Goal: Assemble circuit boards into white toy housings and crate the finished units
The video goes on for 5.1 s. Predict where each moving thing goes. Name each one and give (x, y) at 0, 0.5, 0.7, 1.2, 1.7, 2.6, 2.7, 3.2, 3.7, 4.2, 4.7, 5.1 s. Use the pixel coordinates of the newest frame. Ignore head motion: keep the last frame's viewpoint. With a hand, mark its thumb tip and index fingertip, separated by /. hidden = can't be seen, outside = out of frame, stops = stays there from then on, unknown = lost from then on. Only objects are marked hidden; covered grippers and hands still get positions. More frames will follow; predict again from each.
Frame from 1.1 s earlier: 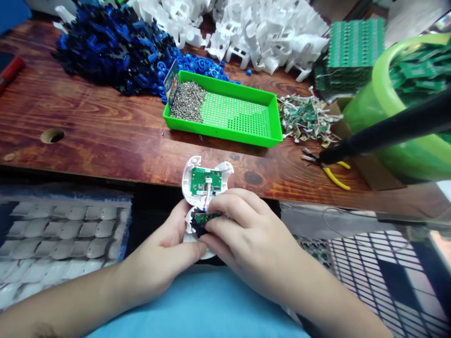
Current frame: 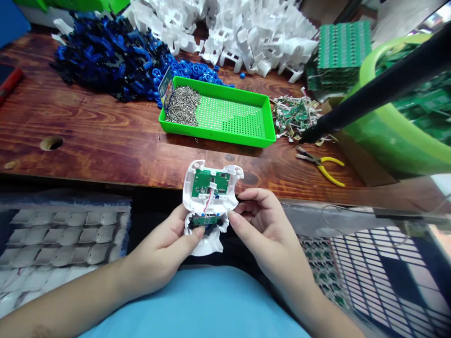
white toy housing with green circuit boards: (210, 208) (212, 214) (212, 214) (214, 209) (215, 213) (220, 220) (217, 217) (219, 214) (226, 221) (221, 214) (223, 211) (225, 210)
left hand: (208, 223)/(214, 191) (210, 231)/(222, 208) (213, 230)/(222, 208) (214, 236)/(222, 205) (211, 240)/(227, 217) (214, 254)/(229, 234) (215, 245)/(227, 224) (219, 233)/(229, 214) (216, 247)/(232, 219) (215, 229)/(224, 207) (209, 234)/(220, 206) (208, 236)/(221, 206)
right hand: (231, 214)/(239, 198) (220, 231)/(215, 223) (221, 232)/(218, 227) (210, 228)/(211, 206) (206, 240)/(213, 209) (206, 240)/(215, 206) (211, 238)/(217, 208) (220, 246)/(216, 242) (220, 255)/(218, 256) (247, 224)/(251, 206) (214, 227)/(218, 204) (213, 227)/(217, 206)

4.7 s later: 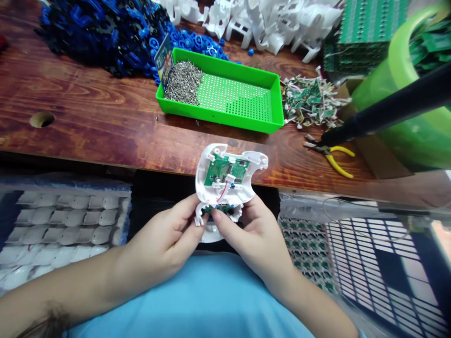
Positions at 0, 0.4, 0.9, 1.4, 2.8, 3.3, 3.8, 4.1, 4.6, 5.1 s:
white toy housing with green circuit boards: (223, 195) (225, 195) (217, 191) (219, 193) (216, 192) (212, 163) (204, 155) (199, 155) (281, 143) (289, 146)
left hand: (207, 218)/(220, 191) (206, 221)/(220, 191) (215, 211)/(217, 186) (211, 212)/(217, 186) (215, 208)/(219, 184) (230, 179)/(237, 169) (211, 181)/(230, 160) (193, 137)/(220, 132) (230, 114)/(301, 134) (233, 131)/(278, 140)
right hand: (213, 212)/(217, 188) (211, 211)/(216, 190) (230, 208)/(222, 203) (225, 210)/(222, 205) (223, 206)/(217, 194) (334, 137)/(337, 122) (256, 151)/(245, 132) (202, 221)/(205, 179) (324, 181)/(334, 170) (352, 175)/(339, 161)

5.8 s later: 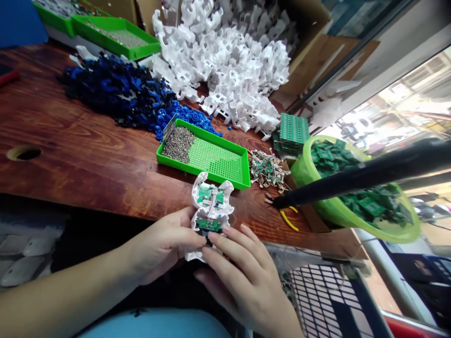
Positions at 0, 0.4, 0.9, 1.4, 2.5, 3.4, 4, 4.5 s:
white toy housing with green circuit boards: (211, 216) (200, 205) (201, 202) hidden (201, 207) (204, 209) stops
black electric screwdriver: (356, 177) (356, 177) (343, 147) (280, 105) (270, 105) (286, 157) (278, 157) (276, 157)
left hand: (210, 241)/(222, 215) (213, 218)/(209, 203) (213, 208)/(205, 193) unknown
right hand: (208, 276)/(203, 257) (346, 181)/(378, 178) (292, 146)/(314, 140) (258, 107)/(259, 113) (249, 106)/(250, 114) (313, 115)/(277, 135) (309, 116)/(271, 139) (306, 111)/(267, 141)

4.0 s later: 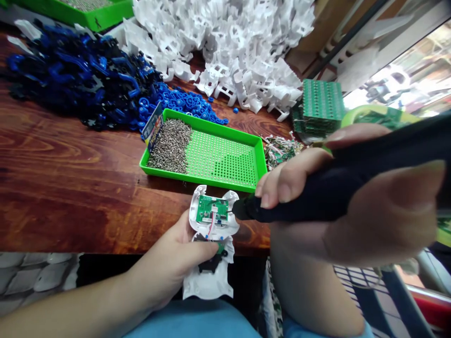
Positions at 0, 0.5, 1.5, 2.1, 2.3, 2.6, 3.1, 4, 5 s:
white toy housing with green circuit boards: (211, 239) (210, 240) (209, 241) (209, 232) stops
black electric screwdriver: (352, 178) (347, 180) (363, 175) (342, 63) (340, 64) (340, 67) hidden hidden (323, 51)
left hand: (226, 243)/(223, 215) (228, 246)/(224, 217) (224, 248)/(224, 218) (227, 249)/(221, 214) (226, 247)/(220, 212) (227, 245)/(220, 211) (224, 241)/(215, 205) (221, 241)/(213, 206) (220, 238)/(213, 210)

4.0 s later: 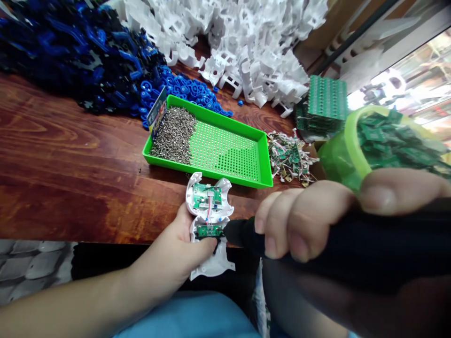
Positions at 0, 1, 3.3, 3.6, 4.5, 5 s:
black electric screwdriver: hidden (355, 35) hidden hidden (340, 34) (345, 39)
left hand: (225, 233)/(216, 199) (225, 231)/(216, 204) (224, 247)/(222, 213) (224, 247)/(226, 211) (223, 238)/(220, 211) (225, 237)/(223, 210)

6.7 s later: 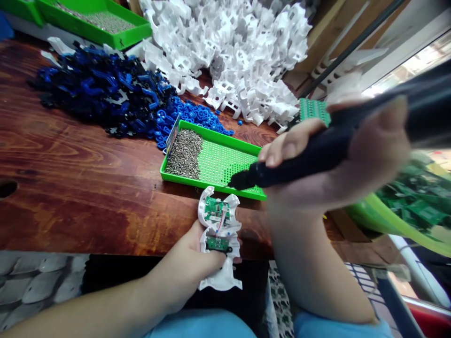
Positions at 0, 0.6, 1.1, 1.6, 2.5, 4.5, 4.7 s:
black electric screwdriver: (335, 143) (318, 84) (331, 101) (329, 88) (319, 91) hidden hidden
left hand: (236, 255)/(232, 223) (231, 261)/(231, 225) (230, 259)/(230, 222) (230, 259)/(230, 221) (230, 258)/(231, 220) (230, 256)/(230, 208) (227, 257)/(231, 221)
right hand: (342, 104)/(323, 113) (277, 98)/(278, 106) (307, 93)/(303, 102) (291, 95)/(291, 106) (282, 99)/(285, 107) unknown

